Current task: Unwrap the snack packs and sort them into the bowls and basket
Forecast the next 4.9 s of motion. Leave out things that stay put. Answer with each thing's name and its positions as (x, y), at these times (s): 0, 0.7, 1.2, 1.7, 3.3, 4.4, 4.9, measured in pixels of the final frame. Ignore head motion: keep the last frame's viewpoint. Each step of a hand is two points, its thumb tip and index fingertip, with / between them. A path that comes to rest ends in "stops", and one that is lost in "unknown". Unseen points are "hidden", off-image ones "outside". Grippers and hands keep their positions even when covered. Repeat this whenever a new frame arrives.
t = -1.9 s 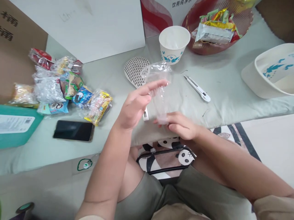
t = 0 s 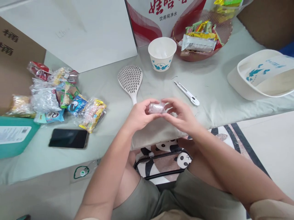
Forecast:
clear plastic wrap: (157, 108) (155, 66) hidden hidden hidden hidden hidden
yellow snack pack: (93, 115) (93, 115) (93, 115) (93, 115) (160, 105) (158, 109) (162, 103)
clear plastic wrap: (93, 114) (93, 114) (93, 114) (93, 114) (159, 103) (158, 108) (161, 103)
left hand: (165, 115)/(159, 104) (159, 64)/(156, 70) (159, 50)/(160, 48) (110, 114)/(111, 106) (145, 114)/(148, 101) (157, 108)/(156, 97) (163, 104)/(162, 93)
right hand: (162, 113)/(160, 104) (167, 94)/(165, 87) (164, 94)/(161, 88) (144, 110)/(141, 105) (165, 104)/(165, 89) (161, 109)/(157, 103) (166, 107)/(159, 102)

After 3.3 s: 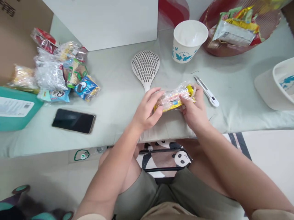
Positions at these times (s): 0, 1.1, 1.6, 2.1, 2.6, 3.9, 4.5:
yellow snack pack: (175, 99) (172, 103) (179, 98) (172, 93) (170, 92) (155, 80) (155, 82)
clear plastic wrap: (175, 97) (172, 102) (178, 98) (172, 92) (169, 92) (155, 83) (154, 87)
white utility knife: (207, 92) (207, 92) (207, 92) (207, 92) (203, 89) (172, 102) (203, 89)
left hand: (162, 106)/(165, 92) (172, 102)/(172, 90) (184, 98)/(183, 86) (177, 91)/(175, 84) (175, 92)/(164, 83) (155, 78)/(144, 72) (148, 77)/(142, 72)
right hand: (182, 98)/(186, 82) (176, 104)/(174, 97) (185, 102)/(178, 96) (191, 100)/(188, 88) (203, 97)/(205, 92) (174, 111)/(176, 119) (204, 96)/(202, 96)

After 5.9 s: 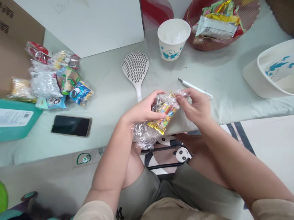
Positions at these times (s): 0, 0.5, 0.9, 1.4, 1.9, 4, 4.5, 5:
yellow snack pack: (165, 113) (168, 106) (171, 96) (177, 96) (175, 94) hidden outside (229, 3)
clear plastic wrap: (148, 131) (153, 123) (171, 122) (172, 105) (154, 102) (144, 83) (142, 83) (139, 99)
left hand: (167, 117)/(168, 93) (165, 113)/(165, 91) (170, 101)/(163, 81) (169, 108)/(166, 107) (145, 84)/(139, 87) (115, 73)/(112, 76) (116, 72)/(114, 75) (127, 83)/(124, 84)
right hand: (176, 96)/(176, 99) (194, 79)/(189, 88) (172, 94)/(175, 85) (174, 91)/(183, 86) (186, 83)/(176, 86) unknown

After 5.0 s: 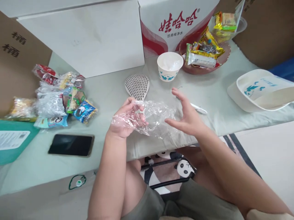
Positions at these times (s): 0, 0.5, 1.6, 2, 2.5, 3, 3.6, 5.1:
clear plastic wrap: (147, 118) (155, 122) (159, 120) (152, 117) (161, 118) (160, 117) (159, 123) (152, 117)
left hand: (137, 104)/(134, 106) (120, 94)/(133, 100) (130, 98)/(133, 108) (123, 98)/(128, 104) (138, 109)/(125, 96) (127, 120)/(125, 104) (132, 124)/(131, 113) (116, 99)/(118, 106)
right hand: (165, 120)/(169, 93) (176, 108)/(173, 109) (194, 96)/(189, 102) (176, 108)/(178, 102) (181, 105)/(184, 98) (186, 105)/(191, 95) (180, 126)/(181, 106) (173, 114)/(175, 105)

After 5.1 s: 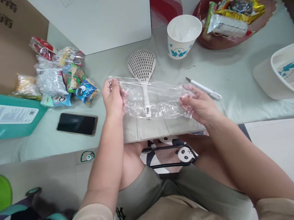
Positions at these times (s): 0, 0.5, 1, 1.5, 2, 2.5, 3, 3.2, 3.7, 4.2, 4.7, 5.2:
clear plastic wrap: (155, 99) (161, 95) (160, 100) (158, 98) (155, 96) (154, 117) (146, 109) (204, 114) (170, 109) (162, 91) (174, 99) (168, 105)
left hand: (116, 77)/(118, 85) (135, 92)/(132, 91) (116, 83)/(123, 96) (131, 95)/(123, 92) (116, 81)/(118, 88) (141, 98)/(132, 79) unknown
right hand: (180, 97)/(183, 87) (189, 89)/(194, 89) (205, 85)/(197, 96) (183, 100)/(188, 97) (191, 101)/(184, 105) (171, 111)/(168, 101) (156, 147)/(154, 149) (203, 113)/(181, 106) (180, 93)/(173, 97) (165, 118)/(159, 126) (175, 103)/(173, 116) (170, 114)/(171, 122)

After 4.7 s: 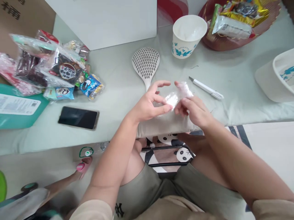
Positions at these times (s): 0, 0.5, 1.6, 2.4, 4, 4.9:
clear plastic wrap: (177, 96) (170, 102) (166, 95) (197, 20) hidden hidden
blue wrapped snack pack: (91, 87) (91, 87) (91, 87) (91, 87) (166, 92) (156, 87)
left hand: (175, 109)/(168, 111) (174, 106)/(176, 100) (167, 100)/(164, 97) (142, 80)/(143, 85) (143, 84)/(141, 84) (162, 91)/(153, 77)
right hand: (178, 100)/(175, 113) (173, 111)/(173, 119) (171, 94)/(169, 95) (189, 21)/(183, 25) (165, 96)/(164, 88) (185, 91)/(185, 83)

